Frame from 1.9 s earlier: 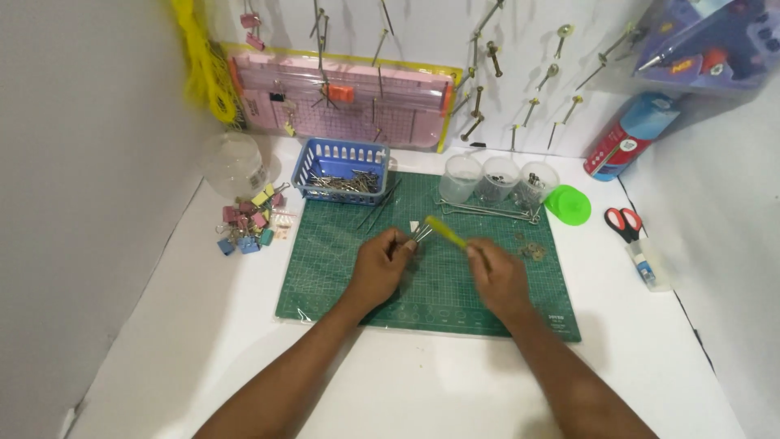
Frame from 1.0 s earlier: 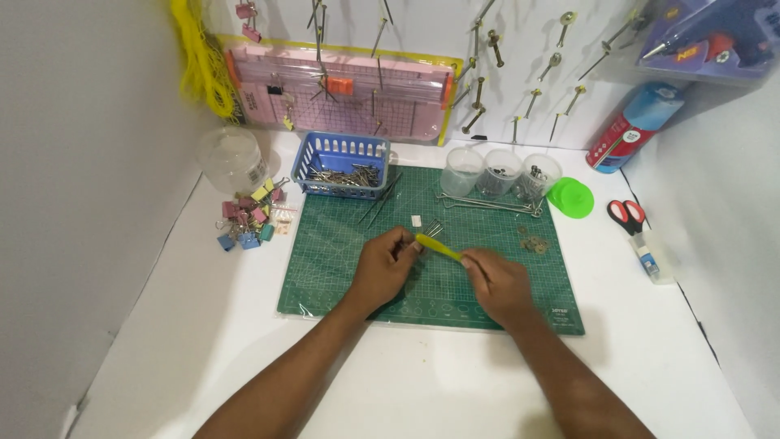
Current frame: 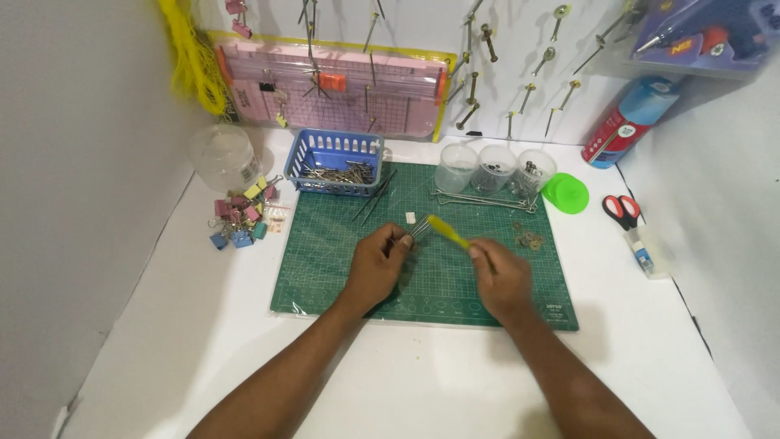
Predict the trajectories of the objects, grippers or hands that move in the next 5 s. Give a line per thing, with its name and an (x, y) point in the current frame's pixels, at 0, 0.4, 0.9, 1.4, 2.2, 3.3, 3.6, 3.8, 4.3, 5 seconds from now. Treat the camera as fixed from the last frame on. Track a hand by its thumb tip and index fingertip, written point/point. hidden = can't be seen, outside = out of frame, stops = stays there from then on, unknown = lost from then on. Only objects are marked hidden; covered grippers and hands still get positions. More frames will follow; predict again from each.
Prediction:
yellow-green toothbrush: (457, 239) (447, 245) (437, 249) (450, 236) (454, 232) (461, 228) (466, 217) (441, 245) (438, 240) (447, 242)
right hand: (474, 246)/(471, 240) (466, 248)/(463, 241) (456, 255)/(454, 248) (462, 247)/(460, 240) (467, 247)/(463, 239) (477, 238)/(472, 232) (478, 233)/(476, 227) (460, 247)/(458, 241) (455, 248)/(454, 239) (465, 248)/(463, 241)

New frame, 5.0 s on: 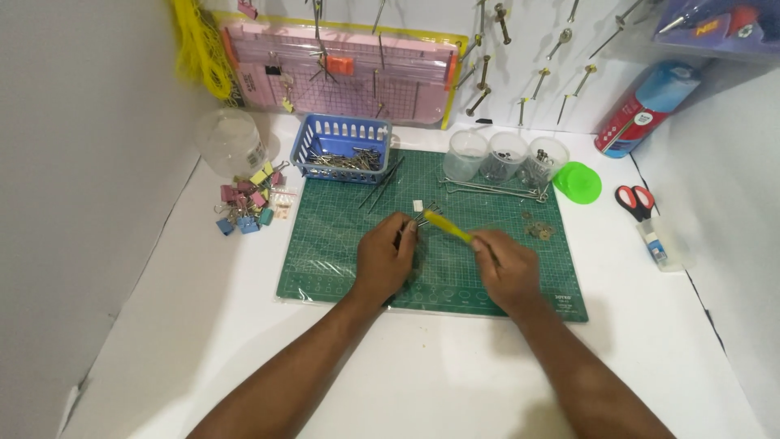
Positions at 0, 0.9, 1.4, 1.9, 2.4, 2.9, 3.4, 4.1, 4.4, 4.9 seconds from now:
yellow-green toothbrush: (457, 232) (442, 238) (458, 221) (462, 224) (454, 232) (459, 221) (476, 211) (450, 225) (447, 236) (446, 239)
right hand: (476, 239)/(474, 231) (462, 242)/(461, 233) (474, 234)/(473, 227) (478, 234)/(476, 226) (473, 237)/(471, 231) (474, 232)/(473, 224) (488, 226)/(487, 219) (467, 236)/(466, 229) (468, 240)/(466, 233) (469, 242)/(468, 236)

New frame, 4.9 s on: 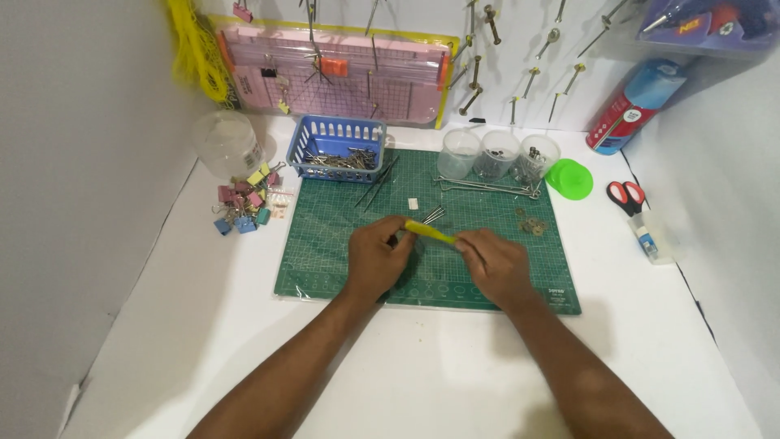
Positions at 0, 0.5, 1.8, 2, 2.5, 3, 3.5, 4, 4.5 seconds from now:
yellow-green toothbrush: (440, 237) (453, 225) (451, 224) (467, 216) (475, 215) (456, 227) (438, 237) (439, 236) (450, 229)
right hand: (463, 240)/(462, 234) (471, 234)/(468, 228) (467, 233)/(465, 228) (484, 227)/(482, 221) (490, 226)/(487, 221) (474, 233)/(472, 226) (462, 239)/(460, 235) (462, 242)/(461, 235) (467, 238)/(466, 231)

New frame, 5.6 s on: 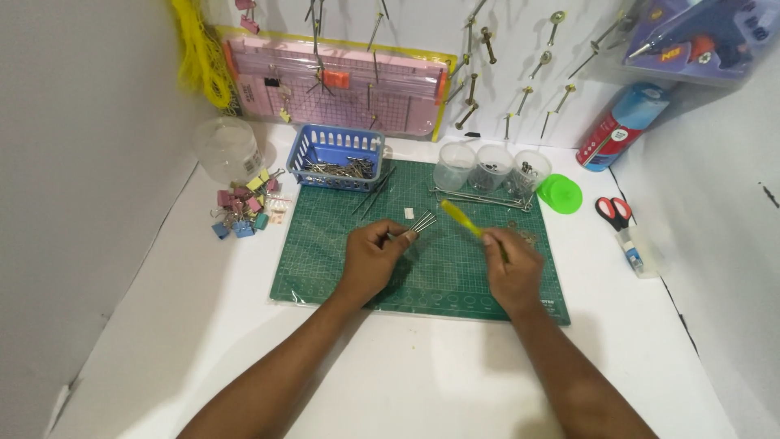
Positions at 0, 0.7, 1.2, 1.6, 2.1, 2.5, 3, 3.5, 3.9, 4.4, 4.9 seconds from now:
yellow-green toothbrush: (470, 227) (456, 230) (461, 224) (449, 235) (458, 228) (438, 240) (449, 234) (440, 240) (445, 233) (469, 219) (472, 222)
right hand: (484, 237)/(482, 231) (470, 240)/(469, 234) (477, 236)/(476, 231) (463, 243)/(462, 238) (474, 238)/(471, 233) (455, 248)/(454, 242) (465, 244)/(463, 237) (458, 248)/(456, 241) (461, 242)/(459, 234) (480, 235)/(478, 227) (484, 238)/(480, 231)

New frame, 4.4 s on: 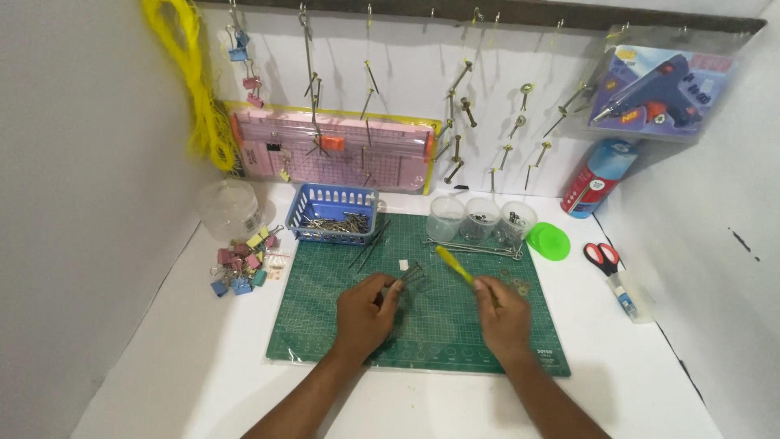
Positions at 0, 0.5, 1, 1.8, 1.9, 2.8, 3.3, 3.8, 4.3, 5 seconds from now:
yellow-green toothbrush: (463, 273) (466, 275) (443, 289) (447, 288) (432, 295) (444, 285) (457, 279) (450, 282) (431, 294) (440, 287)
right hand: (474, 289)/(472, 281) (478, 291)/(474, 284) (460, 298)/(458, 291) (463, 297)/(458, 290) (452, 300)/(449, 293) (457, 294)/(453, 289) (470, 294)/(465, 291) (464, 293)/(461, 290) (453, 302)/(449, 294) (457, 299)/(455, 292)

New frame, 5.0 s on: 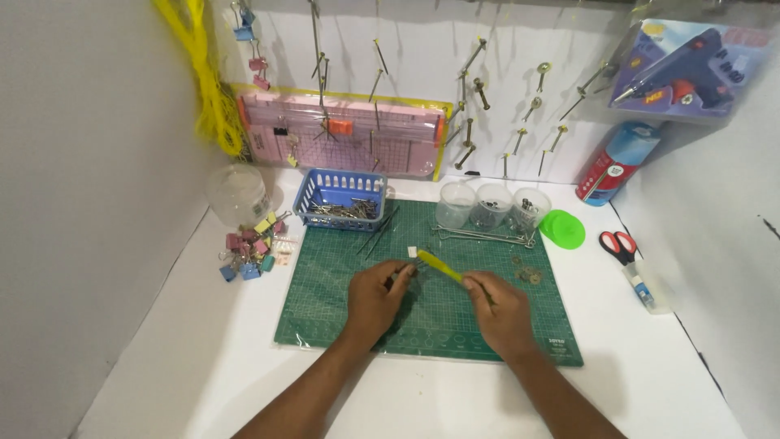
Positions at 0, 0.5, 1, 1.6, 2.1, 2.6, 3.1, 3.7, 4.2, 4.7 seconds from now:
yellow-green toothbrush: (450, 272) (450, 273) (478, 260) (440, 284) (455, 272) (464, 280) stops
bunch of thin metal rods: (406, 270) (409, 270) (413, 270) (413, 270) (411, 270) (425, 280) (444, 296) (447, 294) stops
left hand: (411, 270)/(412, 268) (412, 274)/(411, 265) (414, 275)/(413, 267) (413, 276)/(414, 267) (413, 273)/(415, 272) (426, 283)/(428, 279) (438, 296)/(440, 298) (444, 299)/(446, 293) stops
right hand: (467, 284)/(465, 277) (466, 283)/(464, 278) (488, 275)/(484, 270) (462, 289)/(459, 283) (471, 284)/(469, 277) (475, 289)/(477, 276) (452, 307)/(452, 282) (461, 298)/(458, 291) (468, 290)/(461, 284) (467, 292)/(462, 285)

